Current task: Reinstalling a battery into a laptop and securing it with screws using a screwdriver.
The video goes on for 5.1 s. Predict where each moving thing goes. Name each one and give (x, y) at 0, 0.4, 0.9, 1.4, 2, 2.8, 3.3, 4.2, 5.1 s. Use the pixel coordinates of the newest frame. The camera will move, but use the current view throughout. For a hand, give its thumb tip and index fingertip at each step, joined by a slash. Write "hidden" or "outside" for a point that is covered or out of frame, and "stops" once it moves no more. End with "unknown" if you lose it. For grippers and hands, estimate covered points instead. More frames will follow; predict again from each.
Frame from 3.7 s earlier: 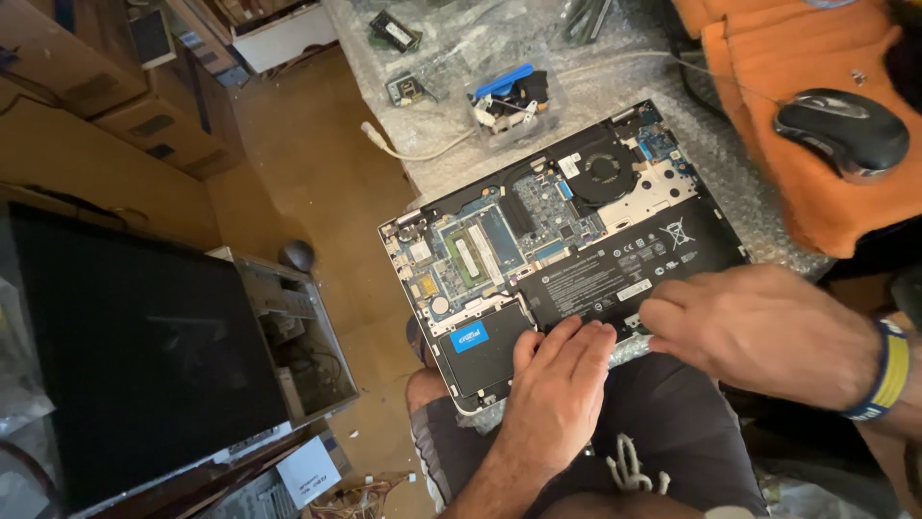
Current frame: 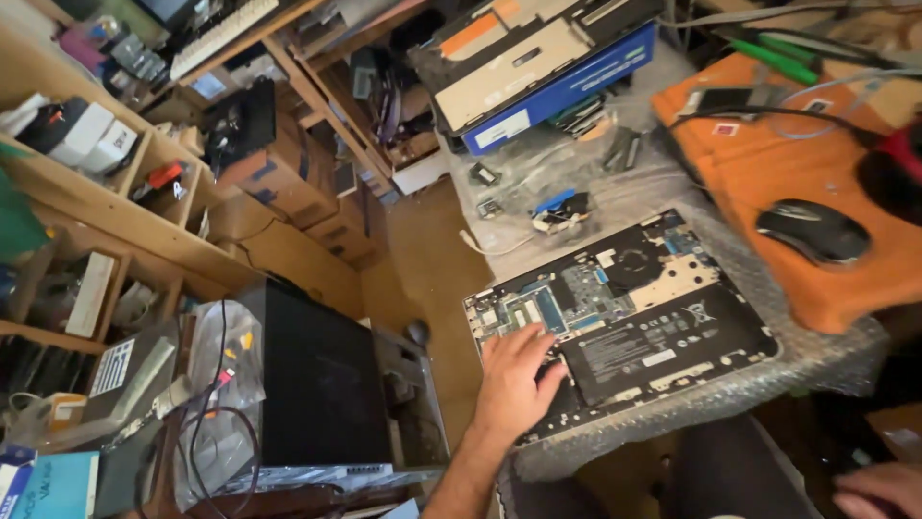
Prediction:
open laptop with exposed internals: (617, 326) (639, 324) (650, 322) (645, 323) (638, 322) (627, 328) stops
green RAM module: (521, 314) (521, 314) (521, 314) (521, 314) (521, 314) (519, 325) (523, 348) (567, 301) (549, 308)
left hand: (565, 367)/(558, 338) (503, 304)/(504, 288) (520, 302)/(515, 290) (519, 302)/(514, 293) (504, 293)/(505, 286) (525, 350)/(517, 304) (521, 370)/(514, 330) (473, 392)/(461, 360) (478, 388)/(467, 364)
right hand: (833, 497)/(831, 478) (642, 407)/(637, 391) (551, 354)/(542, 348) (552, 351)/(547, 352) (566, 340)/(556, 334) (614, 368)/(608, 358) (578, 383)/(570, 360) (572, 291)/(589, 311) (554, 297)/(575, 313)

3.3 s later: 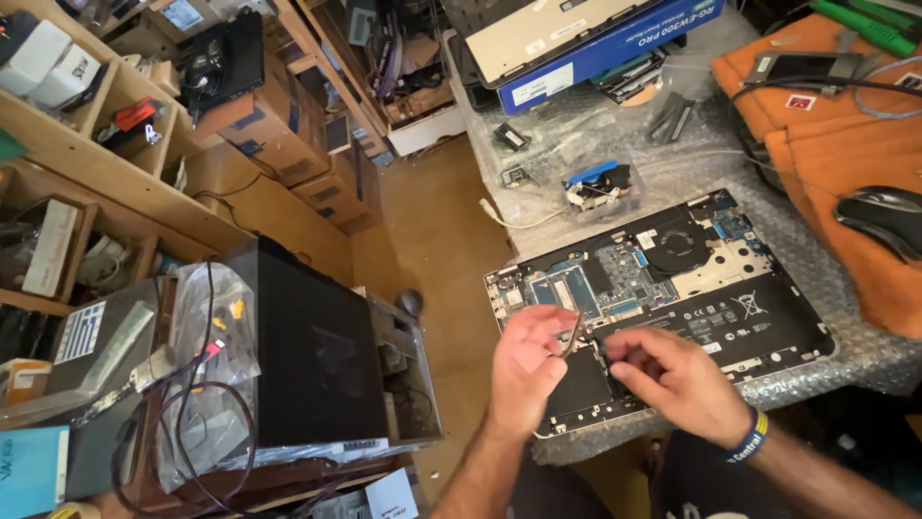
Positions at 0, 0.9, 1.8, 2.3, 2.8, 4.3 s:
green RAM module: (572, 336) (602, 280) (577, 286) (576, 288) (577, 287) (578, 277)
left hand: (567, 359)/(556, 313) (499, 376)/(487, 341) (501, 371)/(489, 344) (505, 374)/(498, 348) (507, 370)/(498, 345) (513, 354)/(506, 340)
right hand: (616, 372)/(607, 346) (606, 269)/(624, 292) (583, 274)/(605, 293) (582, 275)/(598, 293) (577, 277)/(600, 291) (585, 282)/(579, 258)

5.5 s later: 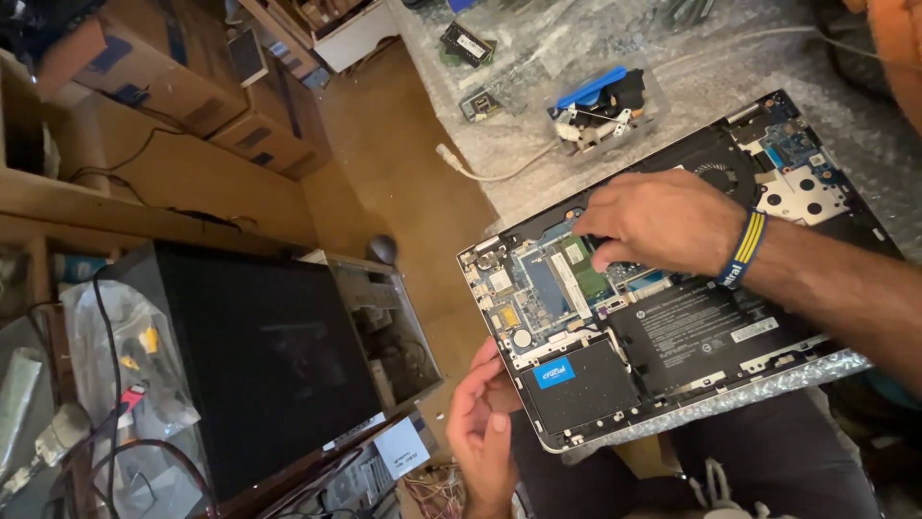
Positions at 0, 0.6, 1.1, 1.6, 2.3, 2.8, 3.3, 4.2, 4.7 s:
open laptop with exposed internals: (684, 271) (682, 274) (690, 284) (692, 275) (684, 285) (673, 286) stops
left hand: (502, 414)/(499, 365) (500, 424)/(498, 364) (504, 417)/(496, 366) (551, 437)/(521, 400) (547, 433)/(522, 396) unknown
right hand: (596, 269)/(578, 231) (598, 264)/(599, 241) (577, 235)/(580, 238) (734, 396)/(731, 364) (695, 436)/(690, 412) outside unknown

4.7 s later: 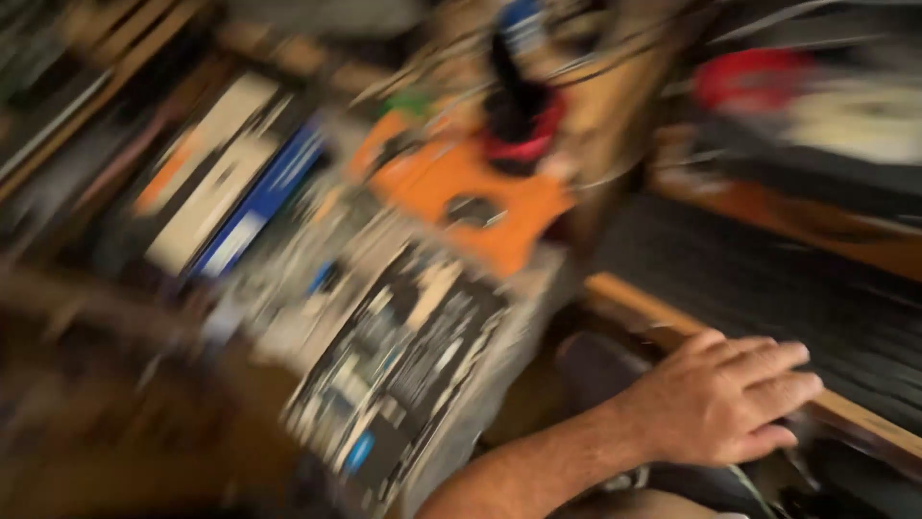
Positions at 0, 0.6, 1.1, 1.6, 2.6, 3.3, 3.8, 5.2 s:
green and black screwdriver: (771, 354) (529, 362) (344, 434) (340, 439) hidden hidden hidden hidden
left hand: (791, 437)/(815, 385) (382, 501)/(379, 471) outside/(295, 487) (305, 516)/(306, 483) (320, 468)/(324, 461) (317, 465)/(317, 467) (330, 458)/(319, 461) (373, 510)/(343, 489)

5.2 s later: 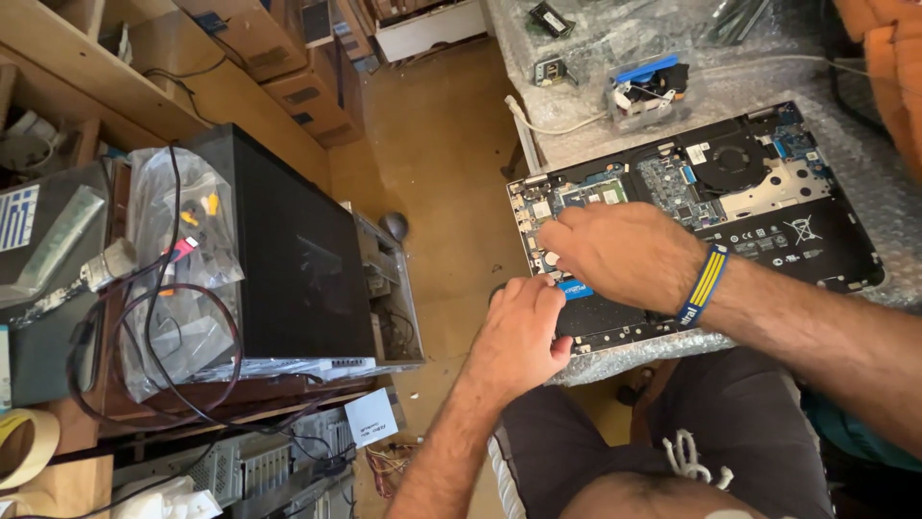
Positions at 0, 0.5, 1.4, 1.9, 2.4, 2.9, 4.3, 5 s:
open laptop with exposed internals: (693, 231) (699, 229) (701, 230) (705, 230) (707, 228) (711, 227) stops
right hand: (563, 261)/(558, 243) (563, 258)/(568, 243) (574, 251)/(565, 243) (569, 268)/(556, 250) (574, 265)/(572, 250) (564, 262)/(567, 257) stops

